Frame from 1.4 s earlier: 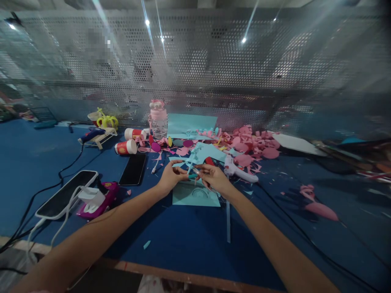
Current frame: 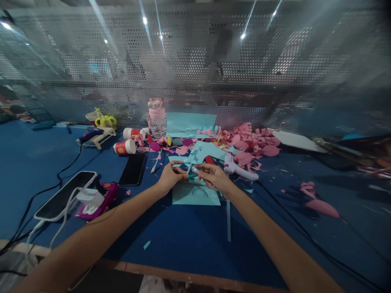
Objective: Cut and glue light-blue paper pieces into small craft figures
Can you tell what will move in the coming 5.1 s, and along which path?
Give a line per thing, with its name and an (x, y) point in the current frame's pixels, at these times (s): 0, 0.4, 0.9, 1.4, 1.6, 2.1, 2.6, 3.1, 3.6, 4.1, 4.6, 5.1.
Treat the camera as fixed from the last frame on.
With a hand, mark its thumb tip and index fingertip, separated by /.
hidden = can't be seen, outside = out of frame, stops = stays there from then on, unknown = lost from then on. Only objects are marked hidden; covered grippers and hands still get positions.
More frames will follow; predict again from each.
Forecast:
light-blue paper craft figure: (193, 160) (192, 159) (192, 159) (196, 160) (197, 160) (195, 159) (191, 159) (196, 159) (193, 159) (180, 153) (180, 152) (196, 161)
teal pen: (191, 176) (190, 175) (190, 176) (186, 172) (187, 172) (192, 170) (191, 171) (195, 181) (190, 175) (186, 169) (187, 167) hidden
left hand: (192, 175)/(182, 164) (191, 175)/(183, 164) (192, 175)/(183, 165) (195, 178)/(186, 167) (195, 182)/(187, 166) (192, 171)/(190, 163) (192, 171)/(186, 162) (196, 182)/(193, 171) (195, 181)/(190, 174) (188, 169)/(183, 167) (187, 167)/(184, 166) (197, 181)/(193, 179)
right hand: (195, 171)/(191, 168) (195, 171)/(189, 168) (193, 173)/(190, 167) (191, 171)/(190, 168) (192, 170)/(190, 169) (190, 176)/(186, 177) (189, 177)/(186, 172) (194, 173)/(208, 150) (191, 175)/(203, 149) (217, 156)/(219, 169) (212, 162)/(211, 148) (193, 175)/(192, 168)

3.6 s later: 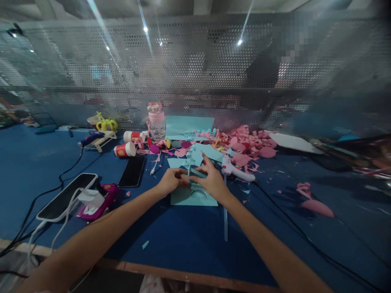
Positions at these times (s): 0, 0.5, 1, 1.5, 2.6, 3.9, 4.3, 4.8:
light-blue paper craft figure: (191, 160) (178, 155) (179, 154) (193, 163) (195, 163) (186, 160) (183, 155) (191, 163)
teal pen: (188, 176) (184, 171) (185, 169) hidden hidden hidden (186, 167) (186, 168)
left hand: (192, 182)/(188, 175) (186, 170)/(181, 169) (185, 168)/(182, 167) (195, 182)/(190, 180) (198, 185)/(190, 183) (189, 175)/(185, 173) (187, 170)/(186, 170) (196, 183)/(190, 182)
right hand: (189, 176)/(201, 151) (214, 158)/(216, 170) (209, 163)/(208, 150) (191, 176)/(190, 169) (189, 175)/(192, 171) (188, 179)/(189, 186) (214, 156)/(210, 161) (188, 179)/(196, 175)

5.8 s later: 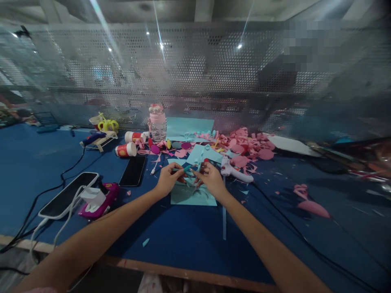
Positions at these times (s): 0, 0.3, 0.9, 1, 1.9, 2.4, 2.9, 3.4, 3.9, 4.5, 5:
light-blue paper craft figure: (200, 161) (197, 159) (192, 159) (192, 160) (188, 163) (190, 163) (190, 163) (195, 162) (189, 159) (182, 156) (184, 156)
teal pen: (186, 169) (184, 167) (187, 171) (187, 172) (186, 173) (187, 173) (187, 173) (175, 162) (191, 175) (186, 171) (186, 172)
white hot glue gun: (235, 172) (235, 172) (235, 172) (235, 172) (235, 172) (235, 172) (235, 172) (235, 172) (235, 172) (235, 172) (238, 156)
left hand: (186, 169)/(182, 171) (185, 167)/(181, 170) (187, 169)/(179, 170) (187, 170)/(179, 172) (185, 170)/(177, 175) (186, 172)/(182, 168) (187, 172)/(184, 172) (179, 163)/(187, 165) (193, 176)/(193, 175) (186, 170)/(182, 168) (188, 171)/(183, 167)
right hand: (193, 171)/(198, 166) (195, 171)/(200, 168) (190, 175)/(195, 173) (188, 177)/(192, 175) (184, 180)/(193, 172) (184, 180)/(195, 172) (184, 180)/(195, 172) (190, 174)/(201, 168) (190, 178)/(198, 163) (240, 181)/(237, 166) (234, 162)/(236, 160)

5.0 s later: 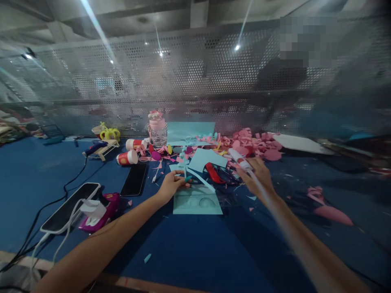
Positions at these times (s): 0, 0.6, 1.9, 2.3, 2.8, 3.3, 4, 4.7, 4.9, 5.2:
white hot glue gun: (241, 161) (216, 181) (214, 181) (213, 181) (214, 180) (213, 181) (213, 181) (227, 168) (235, 168) (233, 170)
right hand: (238, 166)/(240, 164) (213, 186)/(211, 188) (210, 186)/(210, 188) (210, 186)/(211, 190) (211, 186)/(212, 191) (211, 188)/(213, 195) (211, 187)/(213, 193) (225, 174)/(224, 173) (239, 174)/(239, 168) (228, 171)/(228, 166)

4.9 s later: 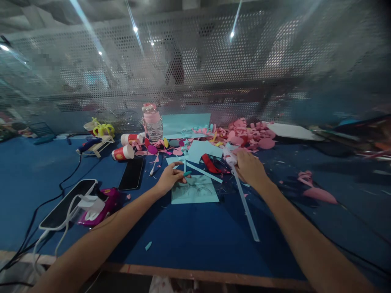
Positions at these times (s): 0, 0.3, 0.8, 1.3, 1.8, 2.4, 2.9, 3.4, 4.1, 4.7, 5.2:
light-blue paper craft figure: (185, 156) (184, 157) (184, 157) (185, 159) (185, 162) (187, 162) (187, 162) (187, 162) (190, 157) (193, 159) (195, 160)
white hot glue gun: (230, 157) (229, 159) (239, 165) stops
left hand: (189, 173)/(183, 164) (189, 174)/(181, 165) (188, 176)/(181, 165) (190, 177)/(184, 164) (189, 177)/(183, 160) (188, 178)/(182, 159) (190, 179)/(182, 160) (191, 180)/(181, 161) (188, 173)/(182, 159) (191, 174)/(185, 161) (191, 180)/(190, 161)
right hand: (235, 163)/(235, 157) (224, 160)/(224, 155) (202, 172)/(201, 169) (203, 166)/(205, 172) (193, 167)/(195, 171) (193, 170)/(193, 169) (192, 171)/(192, 164) (191, 172)/(191, 166) (201, 170)/(197, 164) (192, 174)/(192, 165) (193, 173)/(194, 170)

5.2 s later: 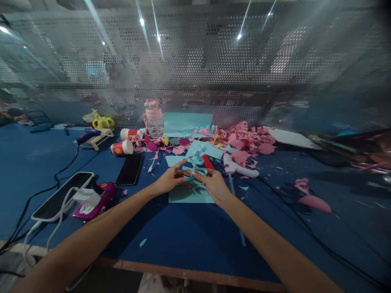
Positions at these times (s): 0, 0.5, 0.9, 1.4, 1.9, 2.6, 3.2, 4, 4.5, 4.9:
light-blue paper craft figure: (195, 160) (191, 161) (187, 161) (187, 161) (187, 161) (184, 160) (190, 159) (193, 160) (205, 154) (216, 151)
teal pen: (189, 179) (186, 170) (188, 172) (189, 172) (189, 172) (189, 171) (188, 169) (180, 160) hidden hidden
left hand: (190, 179)/(190, 160) (187, 170)/(182, 176) (189, 172)/(182, 177) (188, 170)/(182, 177) (188, 170)/(182, 177) (189, 170)/(183, 173) (188, 170)/(184, 171) (178, 161)/(178, 167) unknown
right hand: (192, 173)/(193, 170) (190, 177)/(190, 171) (186, 180)/(192, 170) (188, 179)/(194, 169) (188, 179)/(194, 169) (186, 179)/(193, 168) (189, 175)/(195, 166) (191, 174)/(199, 167) (201, 167)/(208, 162) (211, 162)/(220, 158)

